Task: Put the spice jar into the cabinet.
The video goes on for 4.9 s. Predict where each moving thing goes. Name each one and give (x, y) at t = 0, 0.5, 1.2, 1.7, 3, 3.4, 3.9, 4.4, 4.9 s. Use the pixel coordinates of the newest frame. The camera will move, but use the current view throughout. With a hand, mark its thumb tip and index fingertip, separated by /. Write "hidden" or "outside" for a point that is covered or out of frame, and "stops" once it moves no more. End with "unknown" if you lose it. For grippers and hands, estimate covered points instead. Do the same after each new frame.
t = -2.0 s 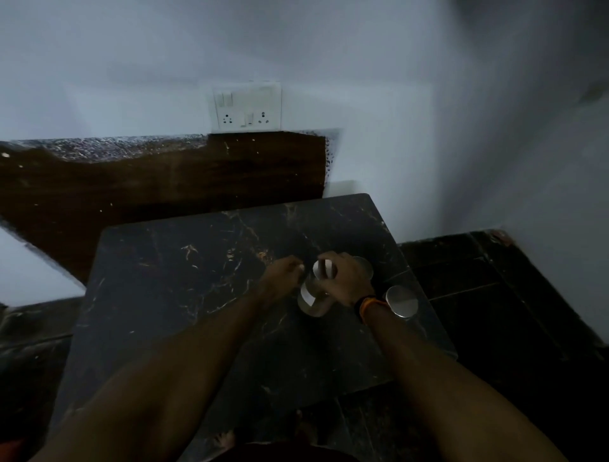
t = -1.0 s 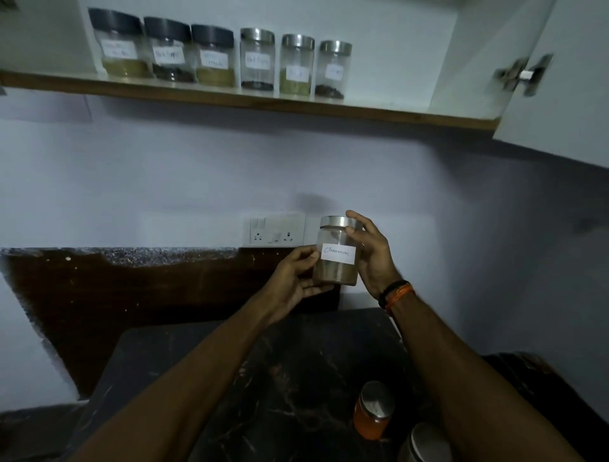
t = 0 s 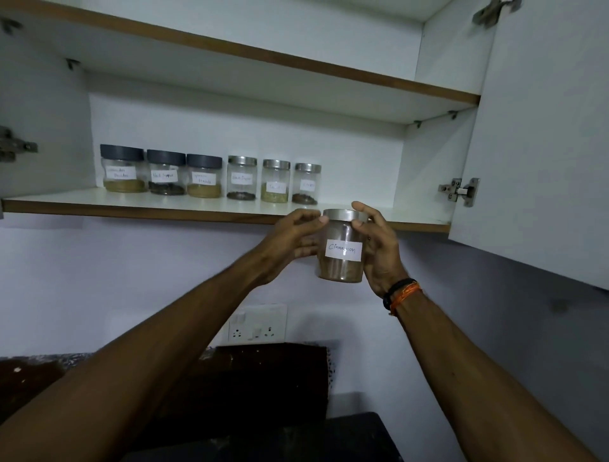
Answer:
steel-lidded jar of brown powder: (343, 246) (350, 226) (343, 176) (335, 186) stops
left hand: (325, 221)/(327, 216) (354, 201)/(353, 193) (348, 155)/(345, 154) (338, 167)/(337, 160) (340, 176)/(331, 172) (340, 177)/(329, 172) (340, 176)/(329, 173) (345, 180)/(344, 159) (361, 211)/(360, 191)
right hand: (354, 222)/(352, 206) (360, 201)/(366, 185) (372, 203)/(371, 198) (367, 204)/(365, 214) (370, 205)/(366, 215) (370, 204)/(366, 214) (369, 203)/(366, 215) (365, 203)/(365, 216) (369, 221)/(366, 219)

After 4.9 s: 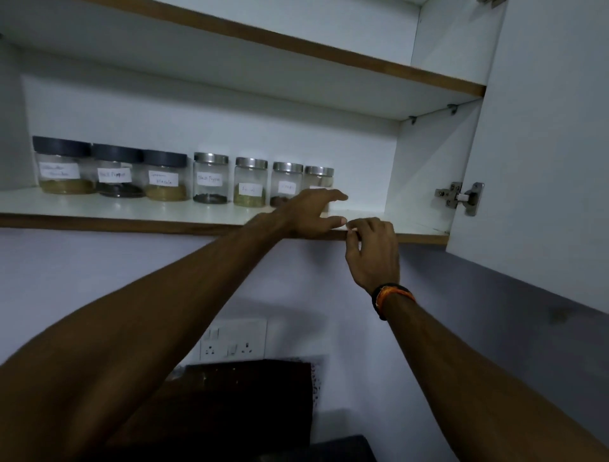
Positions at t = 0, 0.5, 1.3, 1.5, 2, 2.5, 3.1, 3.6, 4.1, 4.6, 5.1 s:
steel-lidded jar of red chilli powder: hidden outside outside outside outside outside outside (336, 408) (382, 322) (390, 268) (403, 198)
left hand: (344, 219)/(344, 195) (339, 337)/(348, 318) outside outside outside outside outside/(286, 454) (325, 405)/(325, 374) (359, 311)/(355, 292) (367, 247)/(364, 245) (403, 170)/(395, 159)
right hand: (354, 231)/(351, 228) (370, 343)/(364, 322) outside outside outside outside (317, 438)/(312, 411) (356, 363)/(341, 351) (395, 284)/(372, 281) (402, 229)/(377, 231) (417, 161)/(401, 165)

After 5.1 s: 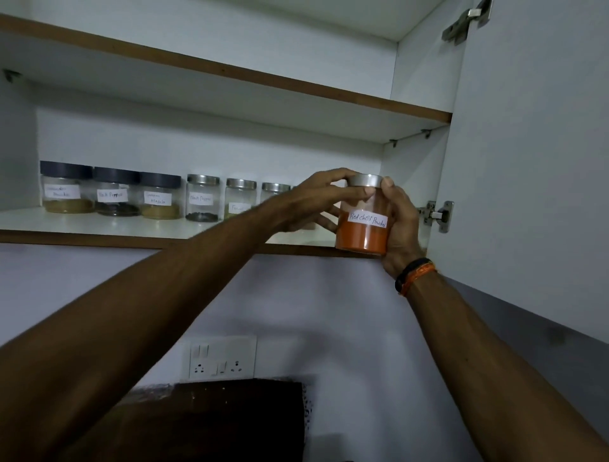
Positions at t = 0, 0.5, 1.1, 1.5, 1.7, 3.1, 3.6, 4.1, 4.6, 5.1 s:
steel-lidded jar of red chilli powder: (364, 216) (350, 199) (346, 213) (345, 215) (342, 214) (334, 214) stops
left hand: (368, 190)/(364, 180) (350, 179)/(346, 172) (351, 197)/(344, 190) (349, 199)/(347, 188) (347, 198)/(344, 190) (337, 197)/(335, 178) (354, 223)/(352, 202) (371, 280)/(374, 259) (367, 443)/(368, 408) outside
right hand: (381, 183)/(371, 186) (396, 184)/(372, 189) (384, 217)/(379, 220) (384, 217)/(377, 221) (384, 218)/(375, 223) (383, 218)/(374, 223) (376, 227)/(369, 233) (377, 287)/(373, 274) (382, 440)/(377, 420) outside

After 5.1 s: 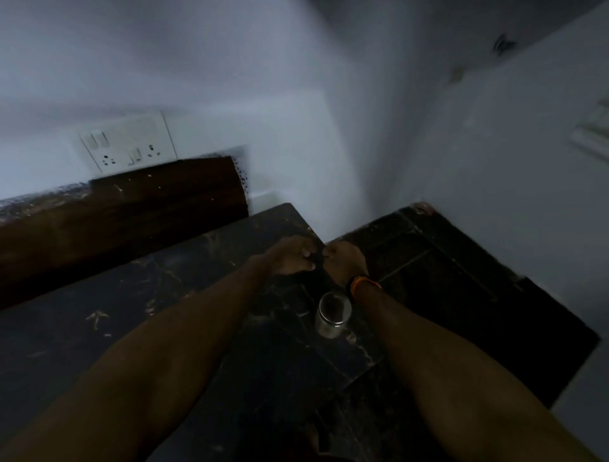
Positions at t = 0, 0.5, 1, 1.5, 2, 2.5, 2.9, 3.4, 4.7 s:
steel-lidded jar of cinnamon sticks: (332, 315) (328, 318) (326, 312) (292, 273) (262, 224) (246, 171) (244, 150) (236, 51) outside
left hand: (311, 269)/(314, 254) (307, 313)/(309, 297) (300, 306)/(303, 292) (267, 262)/(273, 261) (241, 228)/(260, 226) (247, 183)/(237, 171) (245, 174)/(213, 129) (244, 98)/(207, 21) outside
right hand: (328, 260)/(326, 257) (322, 300)/(329, 286) (315, 311)/(329, 287) (295, 258)/(288, 239) (269, 205)/(269, 186) (255, 145)/(266, 137) (270, 126)/(244, 134) (254, 3)/(239, 21) outside

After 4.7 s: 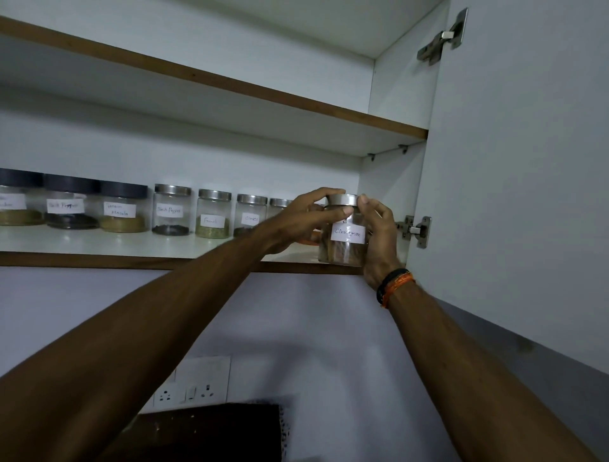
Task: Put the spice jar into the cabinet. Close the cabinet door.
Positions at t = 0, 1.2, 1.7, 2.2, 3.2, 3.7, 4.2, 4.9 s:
left hand: (348, 210)/(346, 195) (348, 219)/(347, 209) (349, 217)/(350, 203) (344, 216)/(342, 208) (341, 216)/(339, 194) (310, 236)/(310, 215) (242, 257)/(243, 231) outside
right hand: (359, 201)/(364, 203) (377, 244)/(377, 254) (376, 244)/(375, 254) (376, 244)/(374, 254) (374, 244)/(373, 254) (356, 248)/(359, 251) (277, 246)/(272, 234) outside

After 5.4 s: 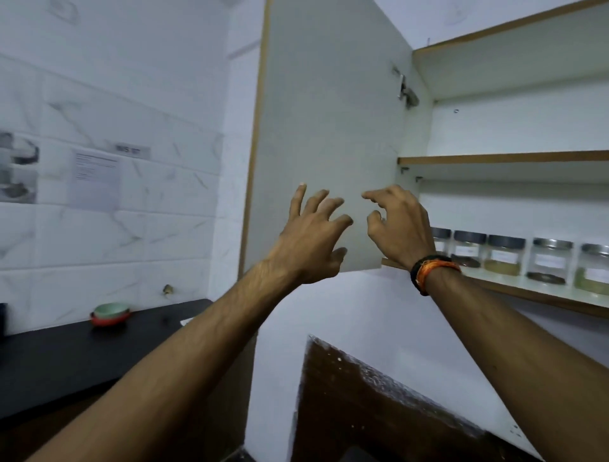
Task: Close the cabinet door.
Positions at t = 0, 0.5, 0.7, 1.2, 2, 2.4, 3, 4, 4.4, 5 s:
wood-grain cabinet door with white inner face: (328, 129) (319, 116) (323, 119) (362, 133) (496, 144) (515, 152) (519, 148) (495, 165) (482, 174) (482, 174)
left hand: (345, 248)/(351, 215) (273, 216)/(260, 204) (269, 219)/(269, 209) (364, 256)/(345, 207) (608, 316)/(554, 239) outside/(578, 249) (605, 313)/(583, 258) (582, 313)/(581, 263) outside unknown
right hand: (377, 212)/(367, 193) (278, 168)/(278, 132) (257, 159)/(270, 118) (343, 153)/(366, 95) (586, 183)/outside outside (606, 223)/outside outside outside unknown

